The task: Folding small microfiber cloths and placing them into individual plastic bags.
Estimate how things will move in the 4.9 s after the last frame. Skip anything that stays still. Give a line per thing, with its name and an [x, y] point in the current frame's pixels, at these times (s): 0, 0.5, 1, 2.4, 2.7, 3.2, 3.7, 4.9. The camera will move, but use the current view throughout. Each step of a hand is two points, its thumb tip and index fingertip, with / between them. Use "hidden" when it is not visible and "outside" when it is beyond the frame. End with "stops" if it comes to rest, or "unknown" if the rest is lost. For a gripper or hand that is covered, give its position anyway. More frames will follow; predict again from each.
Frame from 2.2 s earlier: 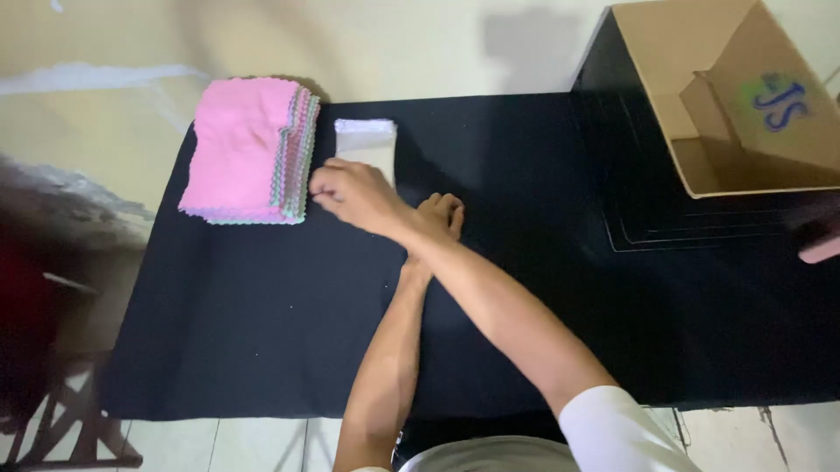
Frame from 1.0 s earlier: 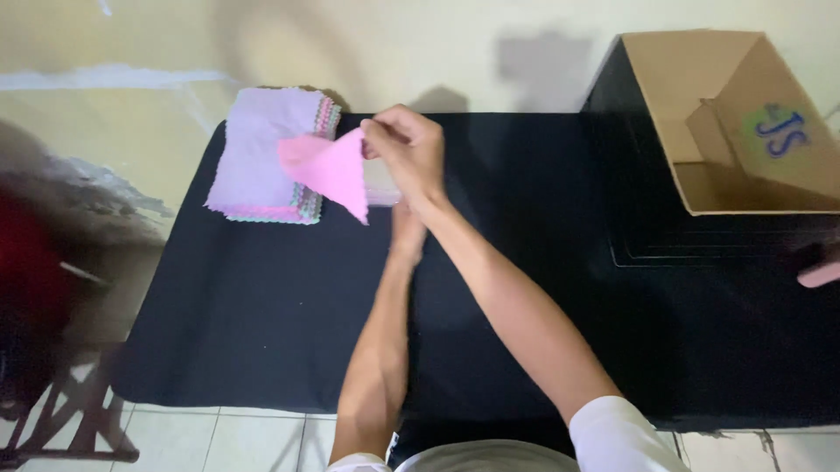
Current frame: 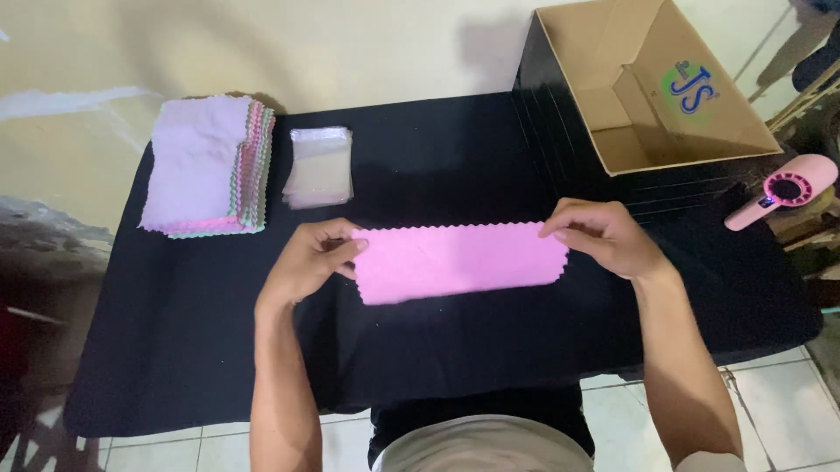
pink microfiber cloth: [459, 261] [444, 224] [447, 232] [447, 232] [447, 232] [447, 232] [454, 234] [443, 228]
left hand: [366, 245]/[369, 244] [367, 203]/[370, 195] [427, 225]/[410, 203] [416, 222]/[398, 201] [417, 223]/[399, 202] [419, 223]/[401, 201] [406, 218]/[399, 197] [410, 236]/[413, 226]
right hand: [554, 232]/[542, 239] [503, 201]/[494, 187] [440, 224]/[433, 204] [481, 222]/[478, 195] [432, 223]/[430, 194] [470, 224]/[461, 199] [494, 204]/[488, 191] [482, 239]/[474, 226]

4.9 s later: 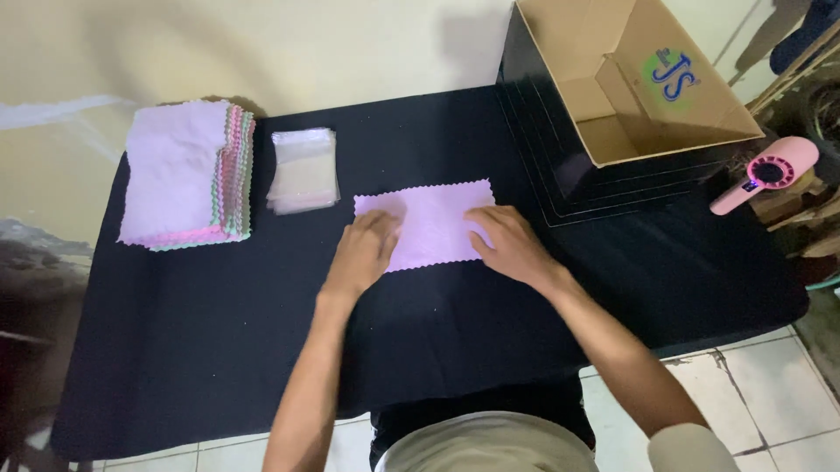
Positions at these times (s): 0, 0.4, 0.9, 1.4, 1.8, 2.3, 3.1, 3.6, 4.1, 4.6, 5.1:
pink microfiber cloth: [430, 226] [429, 228] [429, 228] [429, 228] [429, 228] [429, 228] [429, 228] [434, 224] [415, 228] stops
left hand: [398, 235]/[401, 225] [411, 224]/[399, 201] [417, 223]/[400, 199] [473, 217]/[459, 196] [412, 219]/[396, 197] [406, 221]/[388, 199] [407, 221]/[387, 199] [407, 220]/[390, 198] [431, 192]/[426, 193] [411, 200]/[410, 197] [427, 211]/[431, 200]
right hand: [472, 235]/[463, 222] [404, 226]/[408, 203] [467, 209]/[464, 183] [472, 215]/[464, 186] [468, 212]/[464, 187] [418, 222]/[413, 192] [475, 212]/[478, 186] [481, 209]/[480, 180] [433, 234]/[440, 204] [430, 253]/[421, 243] [446, 243]/[436, 238]

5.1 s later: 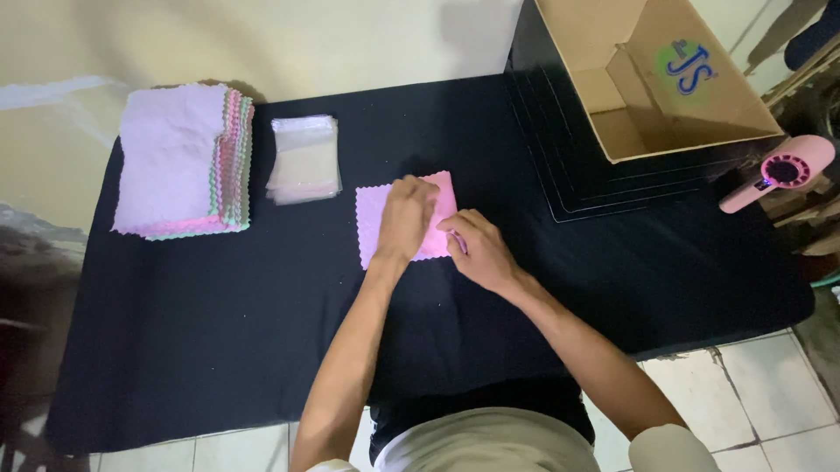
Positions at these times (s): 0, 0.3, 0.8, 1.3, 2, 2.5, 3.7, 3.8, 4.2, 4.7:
pink microfiber cloth: [415, 220] [411, 220] [411, 220] [411, 220] [411, 220] [410, 218] [440, 219] stops
left hand: [431, 203]/[436, 192] [464, 264]/[454, 235] [466, 274]/[458, 242] [430, 206]/[431, 204] [424, 177]/[428, 175] [368, 197]/[362, 189] [426, 189]/[433, 173] [428, 202]/[433, 187] [466, 269]/[449, 243] [469, 274]/[450, 237]
right hand: [450, 236]/[439, 231] [455, 224]/[436, 204] [445, 207]/[428, 190] [449, 220]/[429, 199] [457, 292]/[435, 262] [401, 263]/[390, 247] [462, 235]/[460, 222] [470, 225]/[466, 213] [439, 235]/[413, 215] [429, 208]/[409, 193]

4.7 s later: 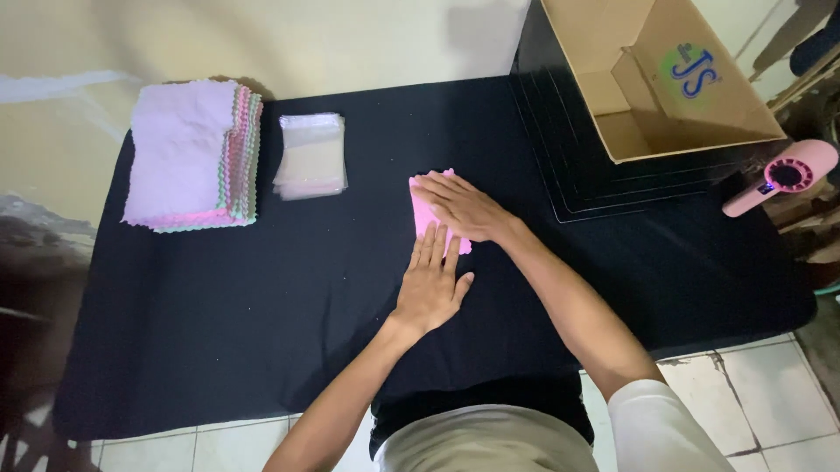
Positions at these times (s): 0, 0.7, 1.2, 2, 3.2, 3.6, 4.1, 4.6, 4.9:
pink microfiber cloth: [437, 216] [437, 216] [437, 216] [443, 219] [448, 239] stops
left hand: [472, 273]/[454, 236] [409, 188]/[426, 188] [436, 171]/[444, 191] [426, 189]/[413, 183] [417, 243]/[437, 246] [429, 239]/[426, 211] [433, 246]/[422, 211] [459, 251]/[439, 219] [436, 244]/[415, 219]
right hand: [434, 206]/[415, 191] [436, 225]/[418, 198] [437, 269]/[418, 240] [470, 216]/[466, 198] [475, 226]/[461, 229] [444, 250]/[430, 217] [468, 245]/[462, 214] stops

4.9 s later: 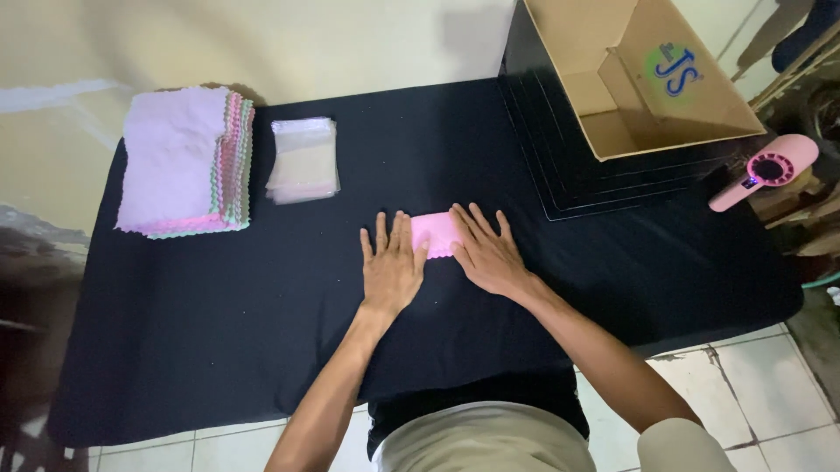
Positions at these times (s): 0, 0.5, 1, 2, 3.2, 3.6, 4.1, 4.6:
clear plastic bag: hidden hidden hidden [390, 199] [415, 160] [389, 187] [369, 202] [372, 205]
left hand: [426, 243]/[406, 219] [393, 238]/[377, 212] [394, 245]/[383, 225] [300, 203]/[361, 192] [383, 184]/[403, 217] [364, 196]/[376, 157] [348, 187]/[341, 158] [352, 189]/[351, 162]
right hand: [457, 245]/[452, 215] [381, 213]/[371, 178] [320, 208]/[317, 188] [426, 183]/[421, 163] [443, 181]/[441, 177] [415, 208]/[416, 207] [399, 222]/[401, 193] [405, 203]/[392, 206]

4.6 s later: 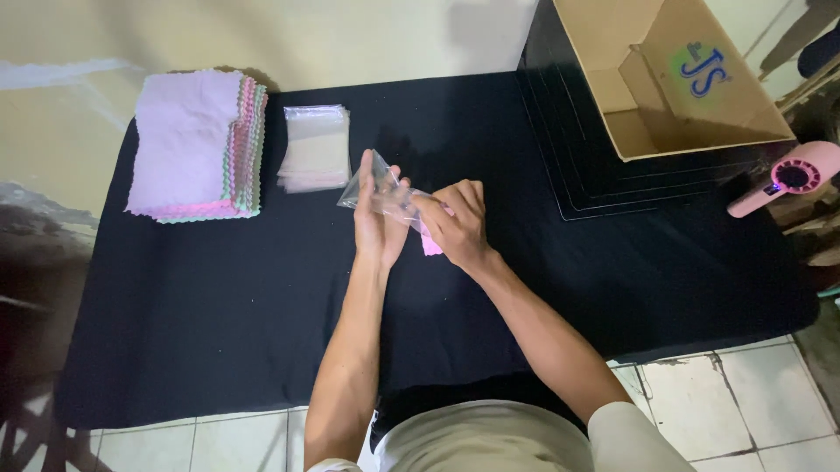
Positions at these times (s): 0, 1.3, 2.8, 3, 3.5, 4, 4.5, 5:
pink microfiber cloth: [432, 240] [432, 240] [441, 231] [439, 226] [434, 229] [435, 219] stops
clear plastic bag: [386, 197] [370, 194] [378, 190] [383, 187] [396, 171] [392, 165] [398, 157] [398, 160]
left hand: [366, 180]/[365, 152] [322, 176]/[344, 155] [352, 180]/[355, 142] [349, 186]/[361, 143] [403, 198]/[393, 145] [416, 195]/[390, 150] [424, 189]/[415, 160] [426, 196]/[411, 167]
right hand: [421, 197]/[407, 199] [443, 203]/[435, 190] [435, 228]/[434, 187] [434, 223]/[434, 195] [433, 222]/[442, 179] [438, 207]/[446, 176] [435, 209]/[456, 172] [440, 202]/[456, 172]

